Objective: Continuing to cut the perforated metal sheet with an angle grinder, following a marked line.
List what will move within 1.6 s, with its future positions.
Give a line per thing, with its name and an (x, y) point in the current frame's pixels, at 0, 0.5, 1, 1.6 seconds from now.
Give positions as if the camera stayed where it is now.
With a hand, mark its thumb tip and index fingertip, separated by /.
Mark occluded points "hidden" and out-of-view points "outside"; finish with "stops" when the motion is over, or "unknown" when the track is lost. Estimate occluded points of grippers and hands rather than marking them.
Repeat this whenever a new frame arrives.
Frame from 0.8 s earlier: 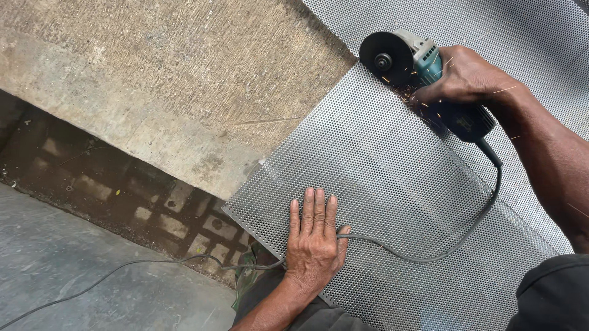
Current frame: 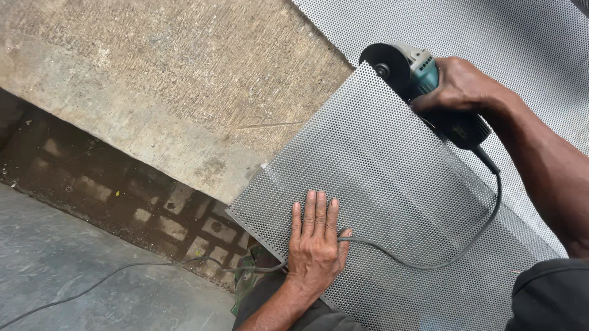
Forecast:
teal and black angle grinder: (431, 92) hidden hidden outside
left hand: (350, 227)/(333, 198) (349, 224)/(333, 192) (325, 255)/(332, 200) outside/(353, 278)

